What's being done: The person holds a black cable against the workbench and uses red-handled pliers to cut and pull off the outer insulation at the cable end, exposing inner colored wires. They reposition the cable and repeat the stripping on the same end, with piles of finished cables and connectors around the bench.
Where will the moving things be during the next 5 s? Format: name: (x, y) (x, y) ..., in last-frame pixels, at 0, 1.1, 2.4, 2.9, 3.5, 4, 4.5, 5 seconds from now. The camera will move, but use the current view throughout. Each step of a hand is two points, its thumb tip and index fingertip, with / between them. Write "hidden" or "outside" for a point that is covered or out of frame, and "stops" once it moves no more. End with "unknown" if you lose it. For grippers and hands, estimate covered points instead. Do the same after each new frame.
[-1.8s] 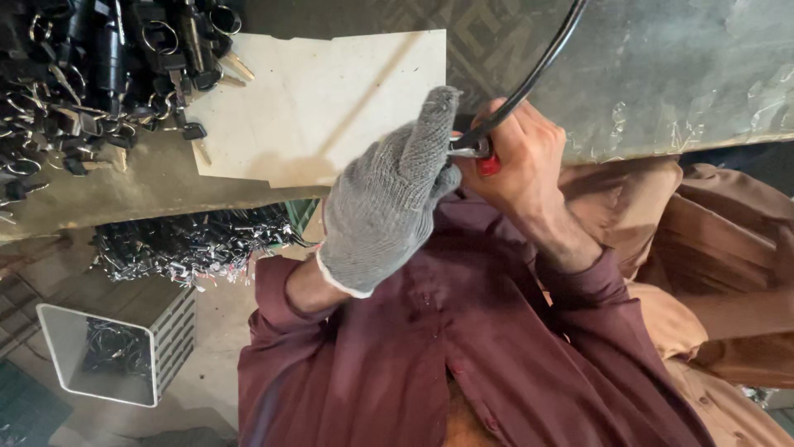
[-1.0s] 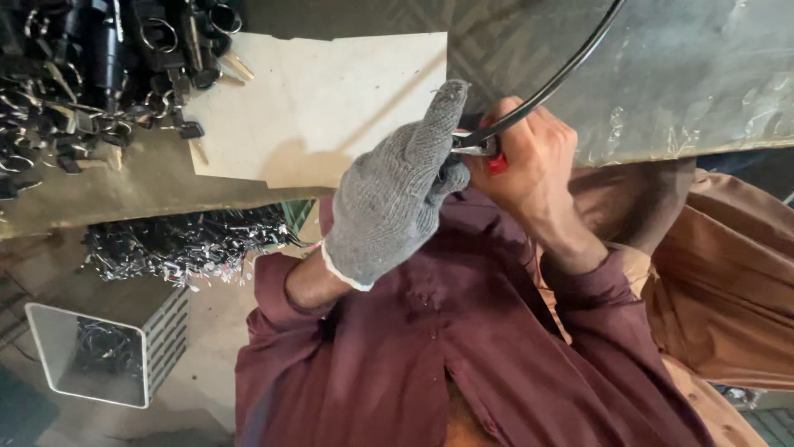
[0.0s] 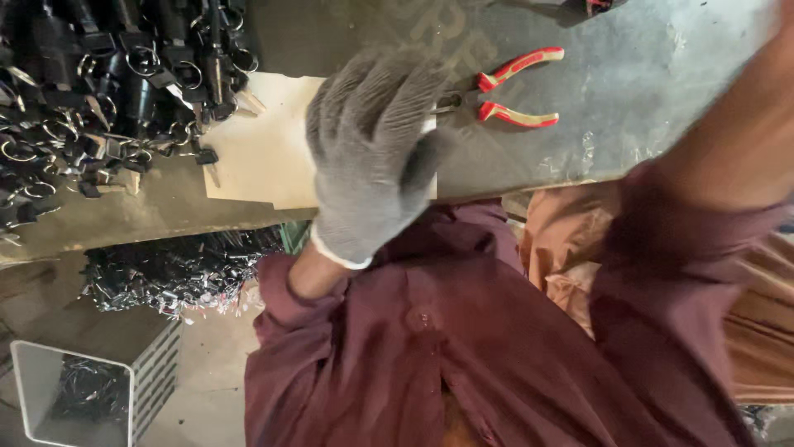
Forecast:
black ignition switch with sleeved cable: hidden (377, 197) (320, 123) (325, 151) (353, 202) (346, 135) (336, 203) (414, 82)
left hand: (451, 142)/(428, 75) (326, 190)/(326, 182) (420, 144)/(422, 130) (431, 179)/(408, 148) (451, 185)/(434, 163) (441, 170)/(444, 152) (446, 225)/(457, 191) (428, 153)/(424, 112)

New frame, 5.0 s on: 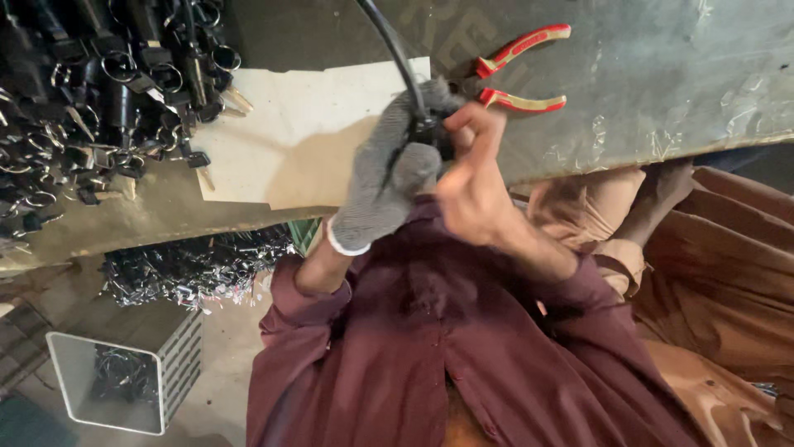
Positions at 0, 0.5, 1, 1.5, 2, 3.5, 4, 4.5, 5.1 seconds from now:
red-handled needle-nose pliers: (484, 83) (551, 109) (479, 175) (480, 199) (486, 210) (495, 147) stops
black ignition switch with sleeved cable: (403, 68) (459, 170) (507, 140) (523, 156) (562, 146) hidden hidden hidden hidden
black ignition switch with sleeved cable: hidden hidden hidden hidden hidden hidden (399, 226) (350, 213) (558, 324)
left hand: (421, 147)/(417, 101) (421, 176)/(436, 161) (424, 230)/(422, 152) (449, 226)/(420, 179) (453, 232)/(432, 173) (461, 215)/(449, 128) (397, 220)/(415, 197) (345, 227)/(336, 177) (529, 327)/(539, 309)
right hand: (445, 159)/(465, 114) (521, 129)/(515, 114) (438, 170)/(484, 153) (451, 191)/(480, 178) (458, 213)/(485, 184) unknown

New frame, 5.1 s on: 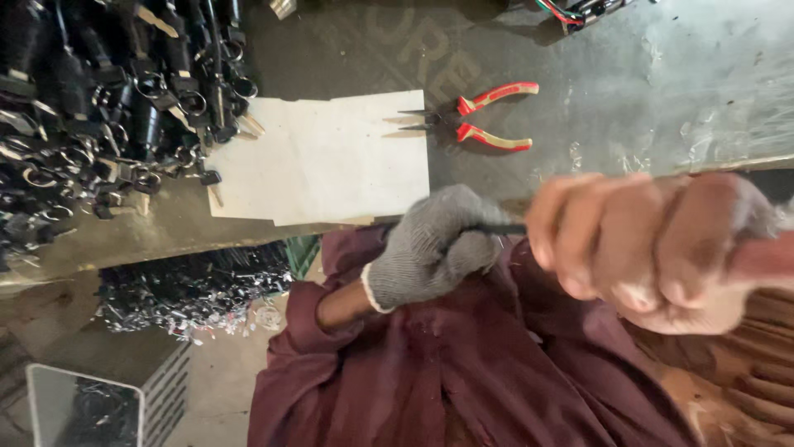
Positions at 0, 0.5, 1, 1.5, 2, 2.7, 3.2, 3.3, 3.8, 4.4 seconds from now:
red-handled needle-nose pliers: (463, 119) (463, 119) (463, 119) (463, 119) (463, 119) (463, 119) (499, 172) (468, 174) (461, 178) (466, 194)
black ignition switch with sleeved cable: (509, 228) (392, 147) (338, 158) (407, 121) (395, 138) (399, 100) (479, 125) (493, 145) (468, 129) (481, 131)
left hand: (494, 251)/(500, 235) (424, 203)/(424, 168) (428, 197)/(411, 168) (438, 185)/(430, 154) (446, 224)/(461, 180) (414, 170)/(420, 135) (450, 196)/(456, 173) (445, 198)/(447, 167) (442, 214)/(418, 148) (414, 203)/(415, 164)
right hand: (771, 209)/(692, 246) (441, 186)/(417, 163) (445, 191)/(444, 157) (445, 184)/(432, 168) (447, 214)/(433, 205) (433, 191)/(472, 118) (465, 176)/(479, 163) (454, 175)/(476, 161) (452, 182)/(462, 158) (461, 200)/(474, 182)

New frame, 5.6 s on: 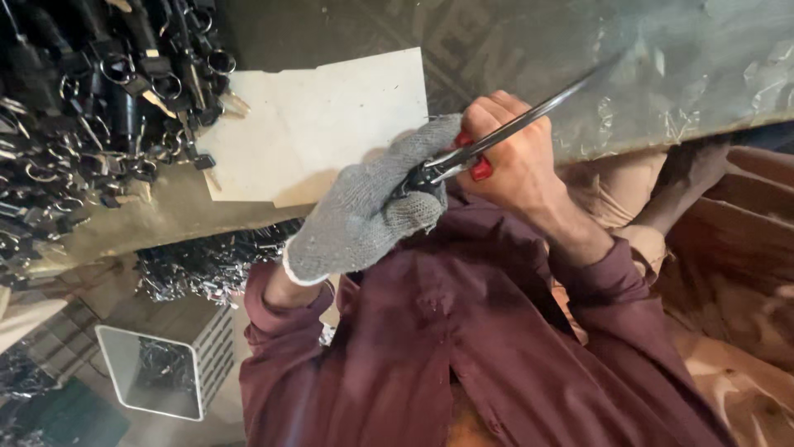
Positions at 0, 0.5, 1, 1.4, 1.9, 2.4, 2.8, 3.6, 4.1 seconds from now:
red-handled needle-nose pliers: (471, 156) (466, 88) stops
black ignition switch with sleeved cable: (509, 129) (305, 89) (62, 41) stops
black ignition switch with sleeved cable: hidden hidden outside (672, 63) (390, 197) (576, 277) (527, 144) (317, 174) (340, 86)
left hand: (442, 202)/(444, 125) (135, 83)/(2, 51) (440, 145)/(429, 81) (478, 142)/(496, 97) (320, 157)/(350, 128) (530, 281)/(546, 258) (442, 167)/(452, 159) (439, 171)/(420, 144) (448, 158)/(434, 128)

